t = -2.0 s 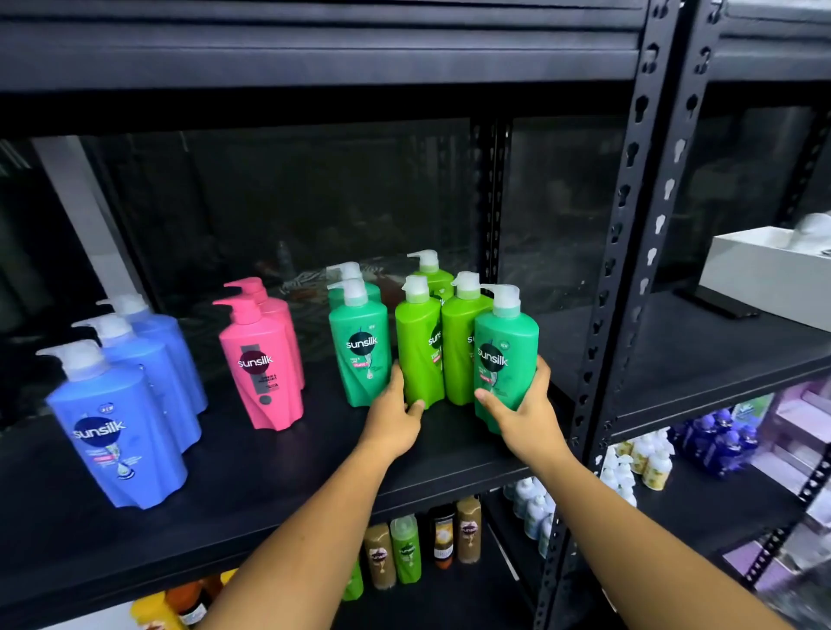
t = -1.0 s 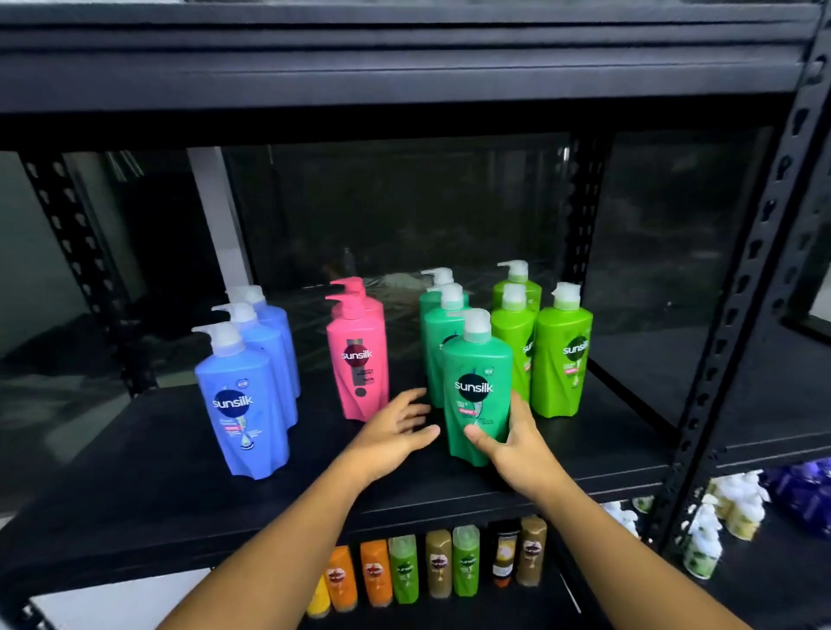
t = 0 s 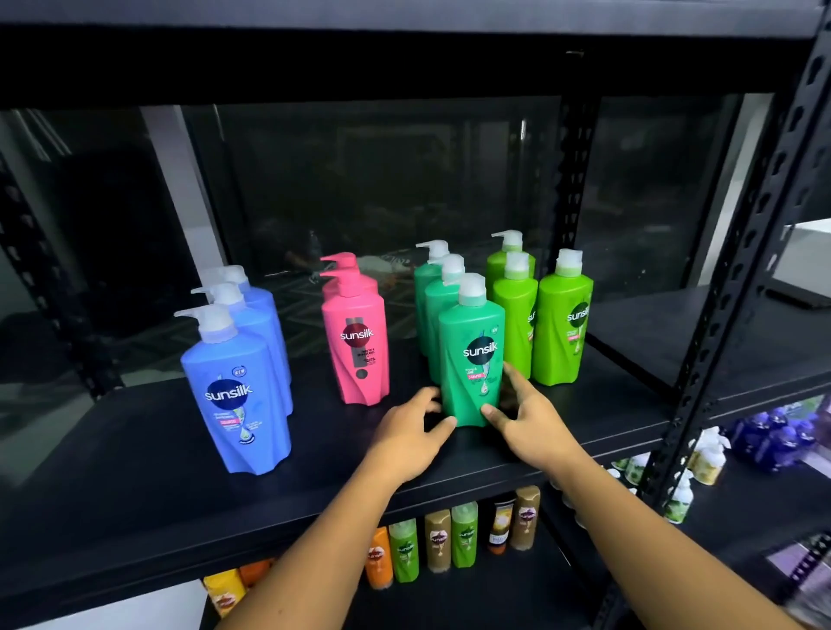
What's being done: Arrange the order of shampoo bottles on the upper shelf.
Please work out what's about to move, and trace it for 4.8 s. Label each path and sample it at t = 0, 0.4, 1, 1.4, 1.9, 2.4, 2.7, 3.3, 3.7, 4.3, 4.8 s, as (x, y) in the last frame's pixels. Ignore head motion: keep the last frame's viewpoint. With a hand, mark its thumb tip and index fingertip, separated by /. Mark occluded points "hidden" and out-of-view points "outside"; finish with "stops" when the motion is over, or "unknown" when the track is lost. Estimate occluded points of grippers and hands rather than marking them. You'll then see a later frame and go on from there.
lime green Sunsilk pump bottle: (562, 325) (562, 325) (562, 325) (562, 325) (570, 318) (580, 324) (595, 324) (594, 322) (595, 320) (580, 329) (568, 333)
lime green Sunsilk pump bottle: (517, 318) (517, 318) (517, 318) (517, 318) (517, 318) (517, 318) (520, 321) (528, 306) (528, 304) (522, 296) (522, 296)
left hand: (452, 417)/(442, 392) (448, 413)/(438, 389) (453, 431)/(445, 401) (529, 438)/(523, 412) (556, 427)/(545, 398) (538, 410)/(514, 363) (542, 374)/(490, 344) (525, 352)/(502, 323) (526, 347)/(503, 320) (550, 376)/(532, 354) (564, 381)/(529, 343)
right hand: (486, 410)/(498, 364) (482, 409)/(493, 364) (506, 407)/(509, 376) (563, 413)/(566, 392) (545, 369)/(574, 323) (559, 372)/(583, 326) (570, 374)/(596, 329) (569, 371)/(595, 323) (569, 372)/(597, 323) (576, 379)/(587, 331) (595, 346)/(598, 317)

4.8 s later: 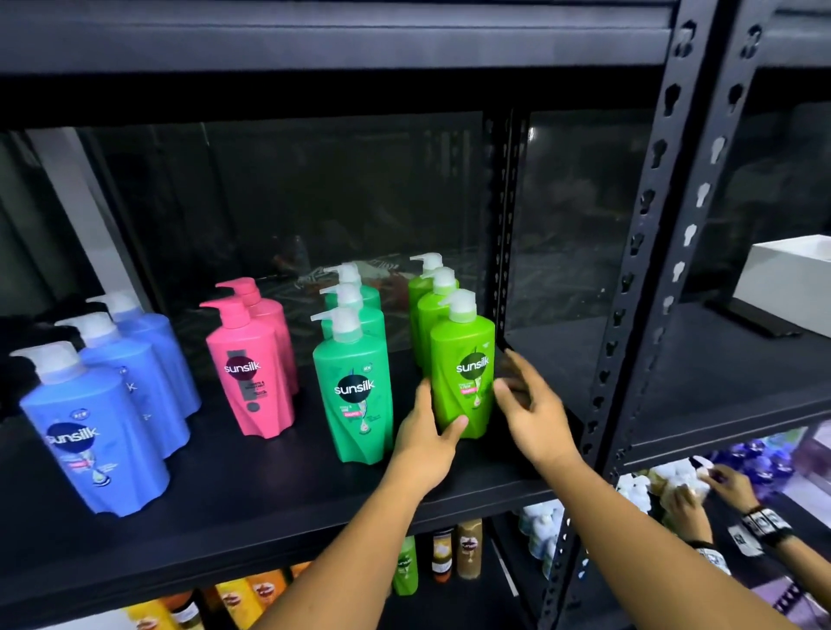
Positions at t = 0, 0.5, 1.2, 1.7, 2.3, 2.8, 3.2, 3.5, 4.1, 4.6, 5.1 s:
left hand: (466, 420)/(436, 377) (461, 422)/(437, 381) (456, 427)/(440, 378) (458, 418)/(438, 385) (395, 473)/(399, 453) (378, 448)/(342, 398) (378, 442)/(343, 400) (374, 448)/(343, 396) (370, 448)/(343, 396) (370, 446)/(346, 399) (359, 479)/(331, 425)
right hand: (494, 385)/(503, 352) (449, 301)/(448, 288) (478, 379)/(486, 342) (480, 412)/(483, 376) (455, 423)/(485, 384) (455, 418)/(486, 378) (451, 416)/(488, 380) (449, 415)/(489, 380) (456, 419)/(493, 384) (452, 423)/(493, 383) (447, 477)/(463, 462)

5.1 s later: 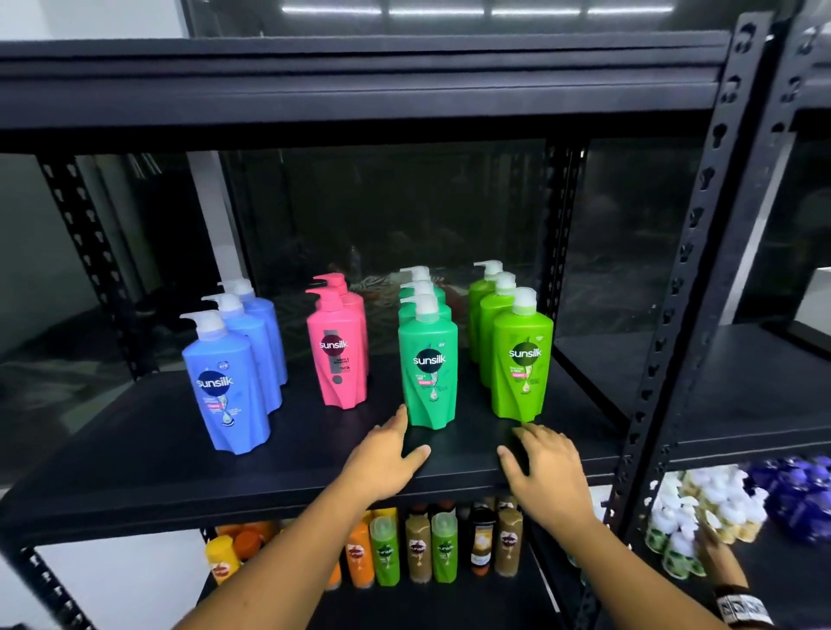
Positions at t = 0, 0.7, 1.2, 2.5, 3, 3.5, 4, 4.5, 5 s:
left hand: (426, 445)/(402, 400) (324, 458)/(324, 433) (328, 404)/(295, 368) (331, 390)/(324, 364) (329, 428)/(321, 393) (235, 475)/(250, 462) (217, 444)/(208, 405) stops
right hand: (504, 450)/(517, 442) (362, 455)/(370, 430) (336, 393)/(369, 364) (343, 387)/(353, 360) (350, 390)/(359, 374) (286, 453)/(294, 430) (238, 435)/(259, 414) (236, 437)/(260, 405) (239, 439)/(259, 406)

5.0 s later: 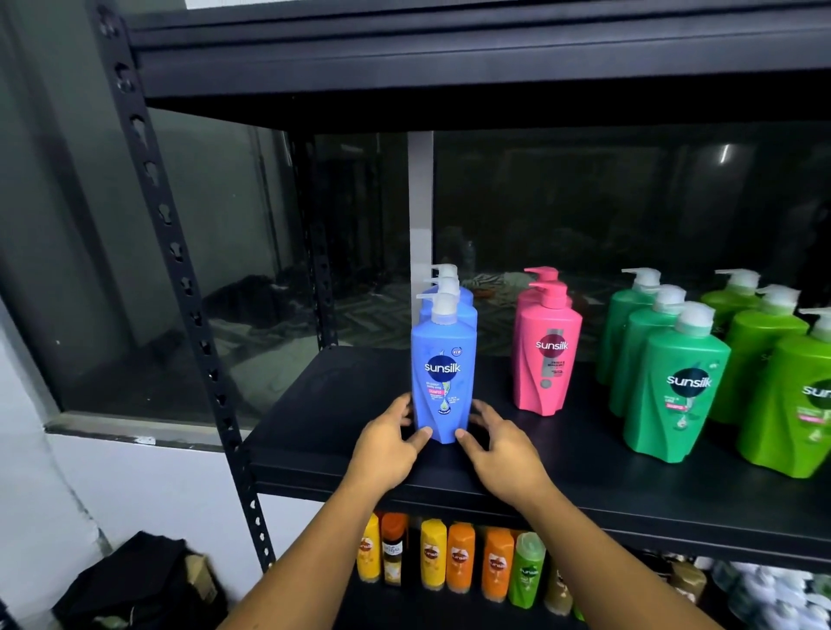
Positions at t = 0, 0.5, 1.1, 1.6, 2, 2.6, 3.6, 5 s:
lime green Sunsilk pump bottle: (795, 400) (795, 400) (795, 400) (795, 400) (795, 400) (804, 398) (804, 397) (813, 401)
left hand: (427, 429)/(414, 392) (436, 460)/(436, 436) (587, 476)/(587, 447) (661, 441)/(619, 385) (659, 438)/(642, 398) (681, 448)/(645, 386) (709, 445)/(639, 368) (696, 443)/(647, 376)
right hand: (458, 431)/(469, 399) (479, 459)/(477, 434) (622, 492)/(621, 470) (678, 455)/(706, 422) (692, 444)/(704, 405) (805, 446)/outside (793, 433)/outside (764, 295)/(762, 293)

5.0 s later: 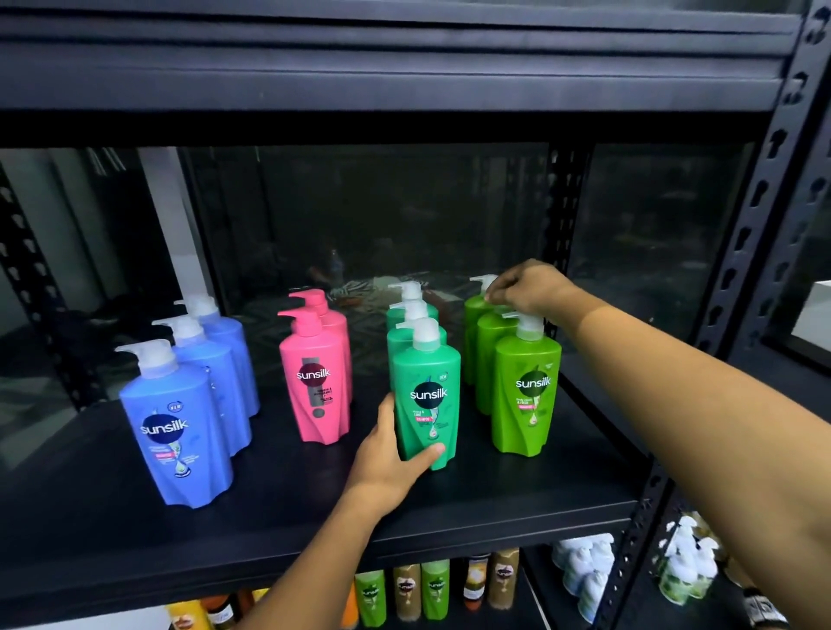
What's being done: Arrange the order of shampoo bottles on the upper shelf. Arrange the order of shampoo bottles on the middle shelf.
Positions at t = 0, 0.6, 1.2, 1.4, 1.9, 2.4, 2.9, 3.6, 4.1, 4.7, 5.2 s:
left hand: (441, 450)/(403, 391) (439, 451)/(403, 395) (380, 497)/(366, 454) (377, 497)/(365, 457) (378, 499)/(364, 463) (351, 530)/(347, 488) (283, 555)/(290, 505) outside outside outside outside
right hand: (489, 301)/(489, 299) (486, 358)/(481, 338) (420, 495)/(430, 475) (428, 480)/(451, 449) (431, 476)/(455, 444) (409, 512)/(420, 480) (332, 553)/(345, 508) outside outside outside outside

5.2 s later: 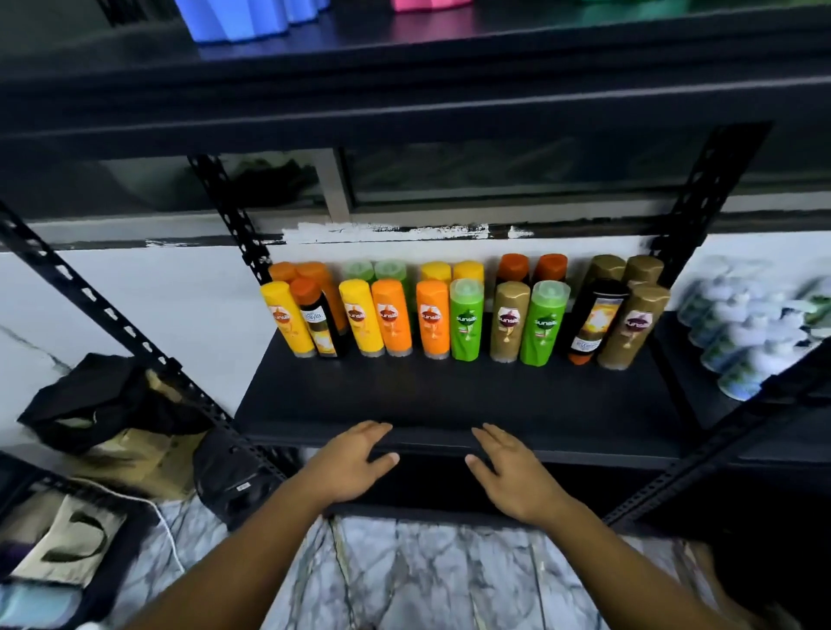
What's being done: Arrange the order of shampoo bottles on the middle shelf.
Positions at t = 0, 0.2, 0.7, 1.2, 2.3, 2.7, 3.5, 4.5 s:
yellow Sunsilk conditioner bottle: (288, 318) (288, 318) (288, 318) (288, 318) (288, 318) (288, 318) (292, 316) (332, 340)
black Safi Shayla bottle with orange cap: (318, 318) (318, 318) (318, 318) (318, 318) (318, 318) (318, 318) (319, 316) (358, 332)
left hand: (396, 454)/(388, 420) (354, 454)/(352, 422) (355, 445)/(353, 417) (373, 411)/(368, 389) (388, 405)/(380, 379) (353, 418)/(350, 393) (306, 354)/(285, 332) (345, 382)/(335, 357)
right hand: (469, 456)/(476, 425) (420, 455)/(435, 428) (406, 452)/(421, 425) (404, 414)/(416, 392) (393, 410)/(399, 383) (377, 425)/(375, 398) (312, 357)/(328, 332) (367, 369)/(370, 355)

